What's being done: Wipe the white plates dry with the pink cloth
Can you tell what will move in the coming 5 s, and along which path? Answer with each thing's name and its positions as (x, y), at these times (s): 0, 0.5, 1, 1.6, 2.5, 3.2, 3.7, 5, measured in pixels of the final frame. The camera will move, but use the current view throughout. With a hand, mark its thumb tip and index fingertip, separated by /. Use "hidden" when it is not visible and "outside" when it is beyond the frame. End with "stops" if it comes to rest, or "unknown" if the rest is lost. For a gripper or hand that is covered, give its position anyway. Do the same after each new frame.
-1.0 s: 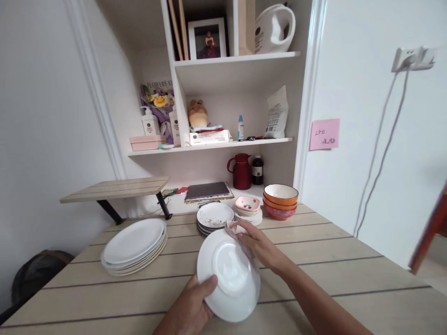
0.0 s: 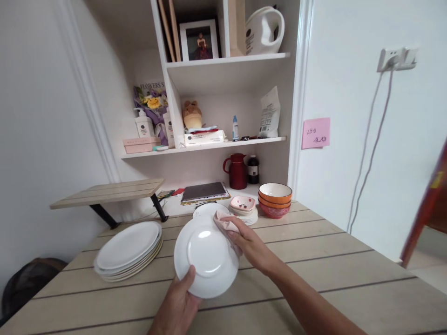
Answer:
white plate with floral pattern: (206, 257) (198, 249) (205, 252) (213, 255) (216, 276) (214, 280) (217, 278) (226, 293)
pink cloth: (227, 225) (194, 260) (234, 234) (239, 235) (236, 220) (212, 261) (220, 254) (224, 252)
right hand: (231, 232)/(221, 222) (199, 283)/(182, 265) (233, 222)/(228, 213) (231, 249)/(227, 227) (233, 231)/(230, 219) (222, 279)/(214, 256) (231, 257)/(223, 252) (232, 257)/(225, 249)

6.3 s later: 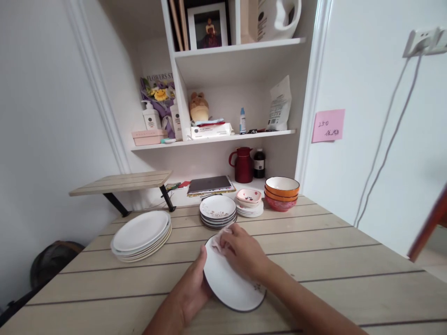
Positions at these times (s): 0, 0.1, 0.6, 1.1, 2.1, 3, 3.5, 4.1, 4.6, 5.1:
pink cloth: (220, 242) (215, 244) (242, 262) (210, 270) (231, 295) (218, 283) (238, 244) (223, 286) (237, 248) (220, 285)
left hand: (208, 246)/(226, 247) (206, 245)/(225, 244) (209, 247)/(227, 249) (202, 244)/(227, 246) (202, 244)/(231, 249) (202, 245)/(231, 250) (215, 252)/(222, 248) (201, 244)/(230, 248) (210, 251)/(223, 248) (200, 246)/(229, 250)
right hand: (227, 251)/(223, 248) (220, 267)/(215, 257) (249, 270)/(247, 264) (219, 289)/(218, 279) (237, 298)/(233, 295) (228, 292)/(211, 272) (246, 244)/(237, 236) (232, 294)/(216, 284) (244, 245)/(235, 237) (229, 295)/(212, 281)

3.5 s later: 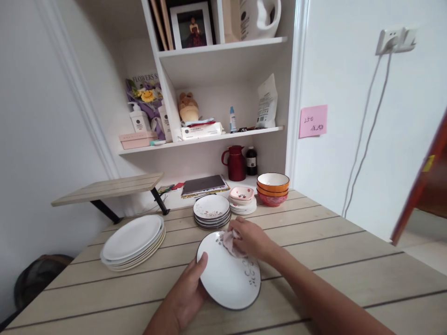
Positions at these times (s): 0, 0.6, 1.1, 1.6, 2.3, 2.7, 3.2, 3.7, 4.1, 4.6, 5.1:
white plate with floral pattern: (228, 271) (229, 274) (230, 273) (230, 276) (230, 280) (229, 273) (233, 282) (228, 276) (231, 283) (228, 278) (231, 281)
pink cloth: (232, 243) (217, 287) (231, 247) (214, 286) (210, 252) (236, 320) (220, 250) (243, 316) (219, 254) (247, 305) (225, 247)
left hand: (208, 253)/(217, 248) (194, 247)/(224, 248) (203, 253)/(217, 249) (193, 248)/(222, 249) (199, 249)/(222, 249) (196, 248)/(223, 252) (200, 249)/(221, 249) stops
right hand: (240, 242)/(231, 235) (227, 294)/(210, 285) (238, 243)/(229, 236) (224, 295)/(206, 283) (216, 255)/(209, 245) (240, 318)/(224, 318) (226, 249)/(215, 243) (240, 307)/(226, 295) (226, 247)/(217, 242) (240, 297)/(232, 281) (233, 236)/(219, 236)

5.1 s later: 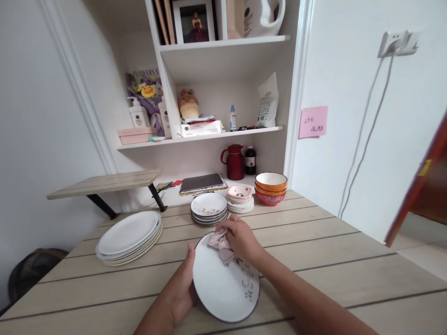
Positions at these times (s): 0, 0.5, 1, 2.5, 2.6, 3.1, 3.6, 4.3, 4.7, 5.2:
pink cloth: (221, 244) (217, 247) (223, 283) (223, 239) (221, 236) (203, 264) (245, 269) (207, 249) (243, 275) (212, 241)
right hand: (230, 234)/(216, 233) (237, 272)/(211, 242) (232, 294)/(224, 270) (232, 244)/(228, 233) (227, 241)/(224, 231) (215, 283)/(200, 282) (254, 277)/(246, 275) (215, 265)/(205, 259) (252, 287)/(242, 283) (218, 254)/(209, 253)

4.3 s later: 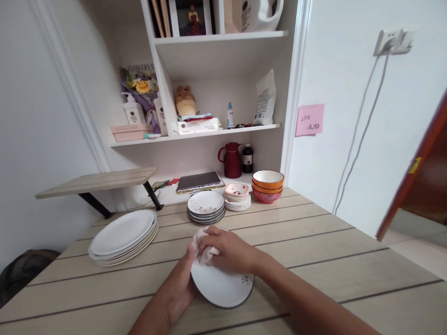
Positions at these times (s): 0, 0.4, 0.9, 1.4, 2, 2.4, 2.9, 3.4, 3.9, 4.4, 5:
pink cloth: (203, 248) (239, 273) (208, 240) (237, 253) (207, 277) (222, 242) (199, 271) (225, 235) (206, 273) (221, 238) (240, 229)
left hand: (196, 244)/(214, 244) (197, 244)/(213, 245) (196, 244)/(213, 244) (195, 244)/(213, 245) (190, 241)/(217, 245) (198, 244)/(215, 243) (186, 240)/(215, 243) (200, 246)/(212, 243) (190, 241)/(216, 244) (204, 252)/(209, 244) (201, 254)/(207, 249)
right hand: (211, 264)/(202, 258) (248, 285)/(239, 281) (215, 252)/(206, 251) (244, 262)/(236, 256) (217, 285)/(207, 274) (228, 249)/(222, 239) (214, 297)/(215, 293) (234, 239)/(231, 240) (217, 286)/(217, 283) (230, 244)/(225, 243) (237, 227)/(239, 227)

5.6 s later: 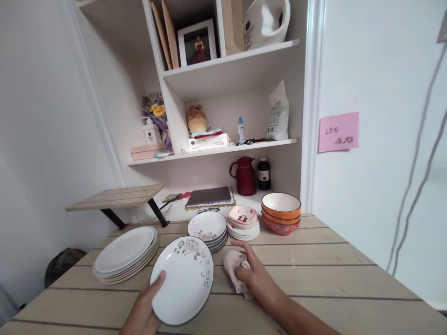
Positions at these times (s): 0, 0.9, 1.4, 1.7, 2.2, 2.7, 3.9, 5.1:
white plate with floral pattern: (182, 280) (196, 227) (204, 223) (205, 224) (208, 225) (208, 229) (207, 226) (201, 229)
pink cloth: (237, 271) (228, 274) (227, 273) (228, 273) (227, 272) (228, 274) (230, 274) (222, 281)
left hand: (171, 270)/(173, 265) (187, 223)/(184, 220) (191, 217)/(188, 216) (193, 221)/(185, 218) (215, 211)/(217, 202) (215, 216)/(214, 212) (213, 254)/(218, 229) (118, 276)/(117, 256)
right hand: (238, 272)/(233, 247) (235, 280)/(224, 263) (236, 281)/(223, 264) (235, 282)/(223, 264) (236, 284)/(221, 266) (236, 283)/(223, 267) (235, 280)/(223, 261) (232, 285)/(219, 273)

